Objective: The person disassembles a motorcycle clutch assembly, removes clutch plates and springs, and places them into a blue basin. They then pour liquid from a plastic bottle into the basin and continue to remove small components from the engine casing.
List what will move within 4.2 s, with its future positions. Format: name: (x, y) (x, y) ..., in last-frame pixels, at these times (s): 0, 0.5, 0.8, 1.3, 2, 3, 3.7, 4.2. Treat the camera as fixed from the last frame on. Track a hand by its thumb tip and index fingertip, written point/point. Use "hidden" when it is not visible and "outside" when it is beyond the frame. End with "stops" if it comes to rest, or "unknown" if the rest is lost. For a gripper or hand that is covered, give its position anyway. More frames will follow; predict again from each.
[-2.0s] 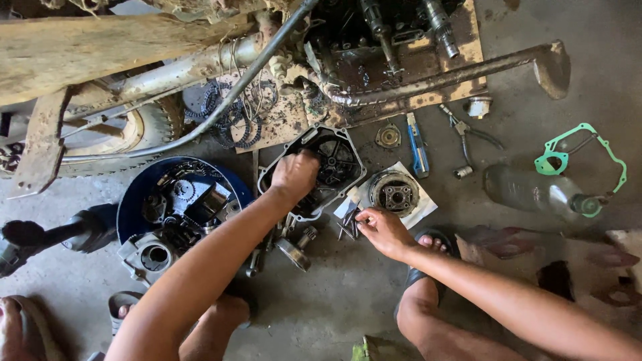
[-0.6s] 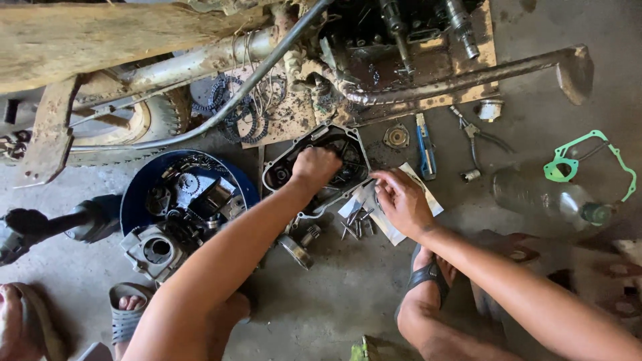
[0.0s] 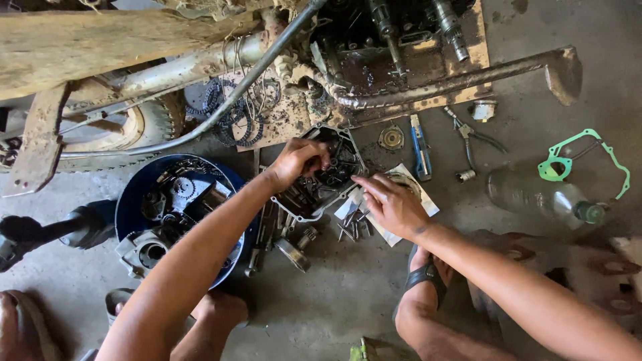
left hand: (324, 149)/(326, 163) (317, 169)/(322, 162) (310, 170)/(309, 168) (318, 156)/(315, 156) (322, 161)/(319, 159) (327, 177)/(326, 173) (325, 150)/(328, 155) (301, 188)/(301, 189)

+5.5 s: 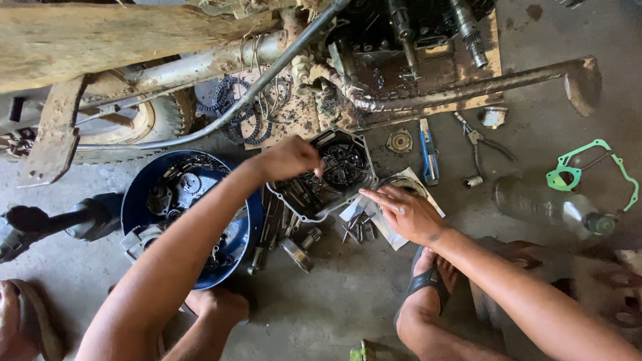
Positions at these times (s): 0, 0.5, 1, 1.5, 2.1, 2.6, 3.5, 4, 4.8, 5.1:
left hand: (321, 162)/(322, 170) (301, 176)/(300, 177) (310, 174)/(311, 175) (306, 171)/(305, 168) (294, 166)/(292, 168) (301, 165)/(302, 165) (441, 176)/(429, 183) (411, 213)/(406, 181) (404, 209)/(408, 182) (407, 204)/(406, 191)
right hand: (383, 206)/(362, 187) (383, 208)/(362, 188) (381, 205)/(362, 188) (381, 206)/(360, 190) (380, 209)/(360, 193) (379, 207)/(361, 190) (455, 182)/(448, 175) (428, 193)/(427, 187) (420, 197)/(417, 188) (420, 191)/(415, 181)

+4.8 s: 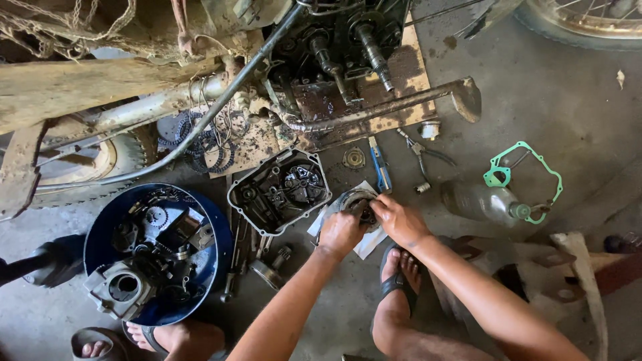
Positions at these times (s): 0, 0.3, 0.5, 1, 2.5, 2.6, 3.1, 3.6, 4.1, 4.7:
left hand: (363, 225)/(363, 199) (365, 219)/(363, 208) (366, 219)/(361, 212) (364, 222)/(361, 214) (360, 219)/(357, 219) (359, 219)/(359, 219) (364, 227)/(357, 224) (373, 224)/(367, 209) (372, 221)/(364, 217) (370, 220)/(361, 214)

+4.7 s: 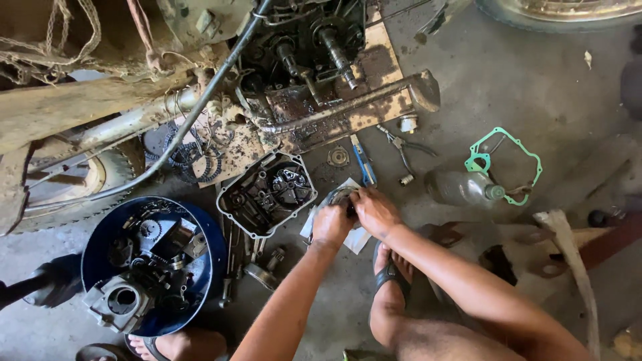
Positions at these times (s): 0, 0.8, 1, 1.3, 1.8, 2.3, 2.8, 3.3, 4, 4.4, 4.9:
left hand: (356, 214)/(348, 208) (356, 214)/(350, 206) (356, 216)/(350, 207) (357, 216)/(351, 205) (357, 213)/(353, 201) (357, 215)/(350, 199) (358, 216)/(351, 198) (361, 206)/(339, 158) (350, 226)/(338, 216) (344, 226)/(340, 215) (349, 231)/(342, 221)
right hand: (359, 205)/(357, 198) (356, 194)/(360, 196) (360, 202)/(360, 193) (360, 204)/(358, 194) (359, 198)/(358, 192) (359, 204)/(357, 193) (358, 201)/(359, 197) (352, 199)/(349, 192) (362, 210)/(363, 207) (350, 215)/(350, 211) (349, 222)/(350, 219)

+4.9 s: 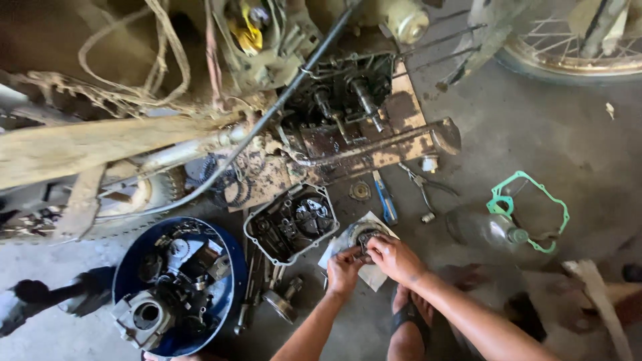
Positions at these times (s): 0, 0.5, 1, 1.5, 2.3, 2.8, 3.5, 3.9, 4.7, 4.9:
left hand: (367, 261)/(360, 250) (359, 262)/(355, 247) (371, 257)/(343, 251) (367, 241)/(343, 233) (371, 243)/(348, 235) (374, 246)/(350, 241) (378, 242)/(353, 239) stops
right hand: (369, 253)/(371, 250) (362, 255)/(366, 251) (369, 237)/(371, 226) (380, 233)/(391, 219) (377, 233)/(384, 220) (377, 234)/(386, 218) (374, 238)/(377, 234) stops

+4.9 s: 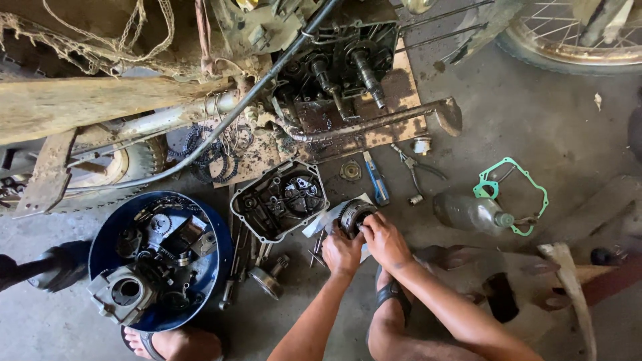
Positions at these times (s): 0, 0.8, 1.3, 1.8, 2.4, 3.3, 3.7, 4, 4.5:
left hand: (365, 231)/(341, 223) (365, 232)/(340, 223) (357, 228)/(337, 220) (358, 232)/(337, 221) (365, 234)/(341, 233) (356, 230)/(333, 242) (344, 215)/(337, 229) (326, 212)/(356, 208) (332, 224)/(337, 224)
right hand: (363, 226)/(367, 223) (363, 225)/(366, 221) (356, 229)/(364, 225) (357, 233)/(362, 221) (361, 230)/(365, 223) (372, 214)/(376, 215) (378, 221)/(378, 215) (361, 231)/(361, 221) (367, 224)/(370, 219)

